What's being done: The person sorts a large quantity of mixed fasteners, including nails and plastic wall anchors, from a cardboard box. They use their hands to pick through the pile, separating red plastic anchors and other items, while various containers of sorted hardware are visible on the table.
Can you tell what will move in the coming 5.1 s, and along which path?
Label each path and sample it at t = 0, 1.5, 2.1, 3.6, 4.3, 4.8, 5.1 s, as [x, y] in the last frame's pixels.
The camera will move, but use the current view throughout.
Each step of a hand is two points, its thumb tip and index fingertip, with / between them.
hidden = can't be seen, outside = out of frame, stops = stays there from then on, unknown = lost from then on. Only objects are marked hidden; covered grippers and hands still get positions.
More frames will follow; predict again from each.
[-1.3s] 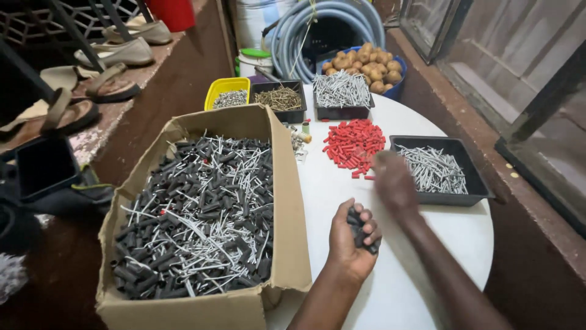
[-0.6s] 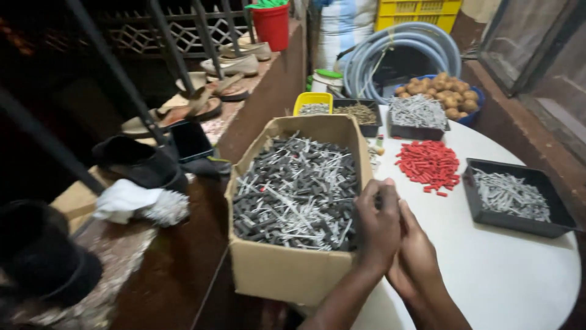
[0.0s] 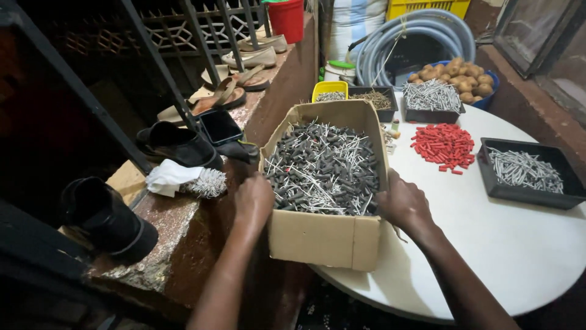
cardboard box of mixed fasteners: [325, 182] [386, 178] [380, 187] [382, 173] [382, 152] [401, 149] [424, 149]
left hand: [266, 183]/[258, 182] [307, 146]/[297, 153] [292, 183]/[279, 189] [349, 149]/[342, 139] [318, 120]/[306, 110] [297, 159]/[294, 162] [313, 128]/[311, 131]
right hand: [378, 195]/[392, 170] [478, 211]/[494, 217] [456, 200]/[466, 189] [403, 179]/[408, 175] [457, 165]/[482, 161] [530, 147]/[552, 164] [562, 162]/outside

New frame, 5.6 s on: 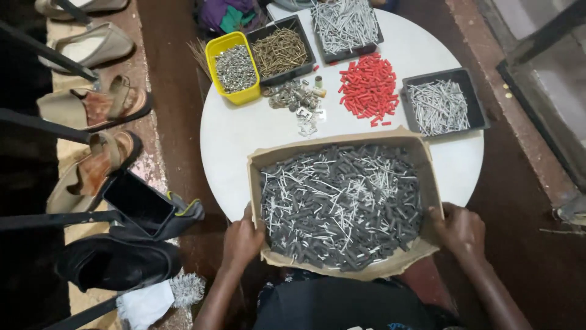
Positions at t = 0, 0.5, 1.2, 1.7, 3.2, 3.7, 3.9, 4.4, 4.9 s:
cardboard box of mixed fasteners: [344, 204] [345, 201] [344, 182] [341, 187] stops
handful of silver nails: hidden hidden hidden hidden [316, 210] [293, 213] [300, 210] [305, 208] [283, 213]
left hand: [260, 218]/[251, 199] [262, 218]/[257, 218] [240, 196]/[238, 188] [254, 197]/[248, 191] [322, 194]/[330, 193] [291, 197]/[297, 190] [298, 193]/[307, 190] [303, 188]/[310, 183] [283, 195]/[293, 196]
right hand: [430, 202]/[438, 209] [436, 196]/[442, 197] [433, 167]/[443, 168] [417, 168]/[424, 162] [318, 205]/[319, 203] [352, 174]/[356, 169] [359, 173]/[362, 170] [332, 177]/[337, 177] [340, 174]/[350, 168]

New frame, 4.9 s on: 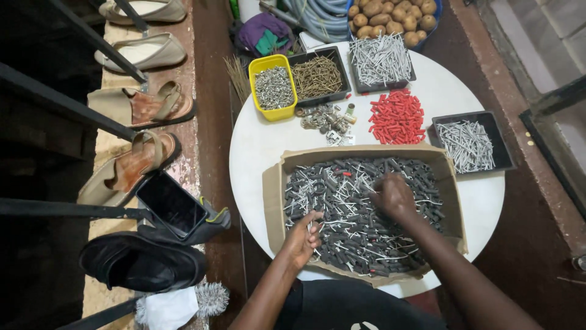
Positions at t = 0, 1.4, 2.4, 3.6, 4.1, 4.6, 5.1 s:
handful of silver nails: [311, 229] [320, 236] [327, 230] [331, 232] [329, 233] [327, 234] [324, 235]
left hand: [313, 212]/[322, 214] [316, 211]/[326, 214] [327, 209]/[327, 227] [333, 209]/[335, 219] [331, 210]/[333, 219] [327, 211]/[331, 220] [326, 214]/[329, 223]
right hand: [369, 197]/[377, 192] [374, 195]/[377, 194] [403, 221]/[406, 227] [373, 222]/[378, 208] [377, 227]/[379, 214] [383, 227]/[381, 215] [386, 223]/[389, 215]

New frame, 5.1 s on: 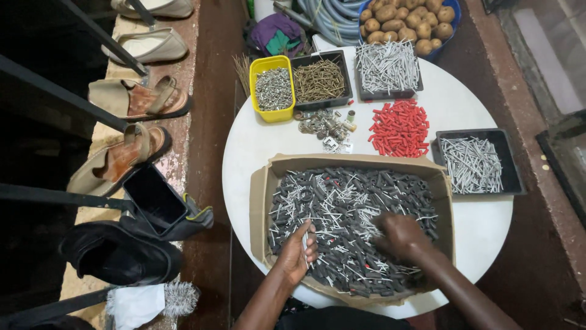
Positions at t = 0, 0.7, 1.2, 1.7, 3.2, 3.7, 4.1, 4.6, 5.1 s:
handful of silver nails: [306, 243] [357, 225] [352, 224] [349, 231] [343, 226] [438, 171] [467, 159] [475, 161] [475, 161]
left hand: [310, 221]/[312, 230] [341, 201]/[367, 210] [340, 203]/[361, 207] [348, 219]/[354, 212] [341, 210]/[345, 208] [445, 153]/[453, 157] [486, 141]/[489, 148] [477, 128]/[469, 139] [336, 207]/[339, 206]
right hand: [374, 237]/[378, 229] [368, 232]/[370, 231] [371, 237]/[367, 232] [377, 227]/[372, 214] [394, 232]/[379, 225] [381, 258]/[378, 253] [350, 254]/[341, 252] [398, 258]/[393, 250] [407, 226]/[406, 211]

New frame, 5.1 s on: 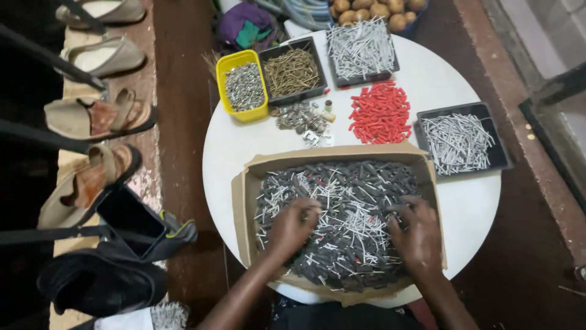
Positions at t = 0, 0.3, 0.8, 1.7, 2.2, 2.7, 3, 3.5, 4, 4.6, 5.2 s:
left hand: [318, 210]/[322, 209] [348, 243]/[349, 228] [354, 253]/[359, 223] [336, 284]/[330, 262] [337, 204]/[354, 211] [329, 226]/[331, 222] [331, 232]/[332, 226] [324, 223]/[329, 219] [316, 213]/[320, 211] [296, 216]/[299, 213] [329, 208]/[339, 203]
right hand: [392, 220]/[389, 205] [359, 234]/[358, 221] [358, 250]/[357, 234] [387, 262]/[385, 265] [365, 221]/[359, 202] [364, 237]/[362, 227] [368, 237]/[359, 229] [360, 243]/[359, 240] [364, 247]/[357, 238] [371, 239]/[368, 238] [373, 226]/[363, 215]

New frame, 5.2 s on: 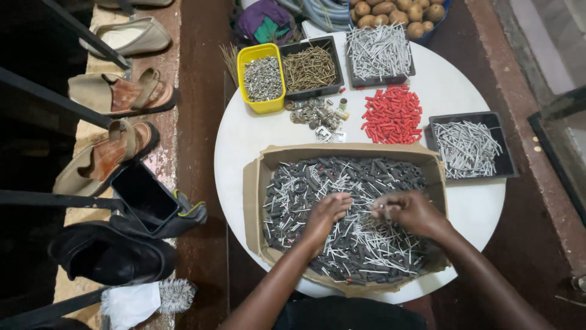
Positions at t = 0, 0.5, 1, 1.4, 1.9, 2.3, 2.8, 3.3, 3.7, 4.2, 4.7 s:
small bunch of silver nails: [381, 212] [347, 217] [322, 219] [304, 217] hidden hidden hidden hidden hidden hidden hidden
red plastic wall anchor: hidden hidden hidden hidden hidden hidden hidden [324, 169] [324, 169] [346, 172] hidden
left hand: [339, 198]/[348, 195] [338, 195]/[357, 205] [323, 193]/[329, 207] [307, 199]/[318, 200] [308, 197]/[303, 190] [324, 175]/[319, 172] [322, 184]/[319, 175] [327, 190]/[325, 188] [325, 175]/[319, 179] [323, 174]/[318, 173] [326, 172]/[319, 172]
right hand: [381, 219]/[372, 208] [382, 210]/[374, 211] [366, 210]/[374, 195] [329, 179]/[335, 175] [332, 191]/[333, 184] [331, 182]/[335, 180] [327, 186]/[337, 183] [352, 202]/[358, 201] [338, 185]/[344, 184] [348, 181]/[347, 176] [332, 183]/[333, 177]

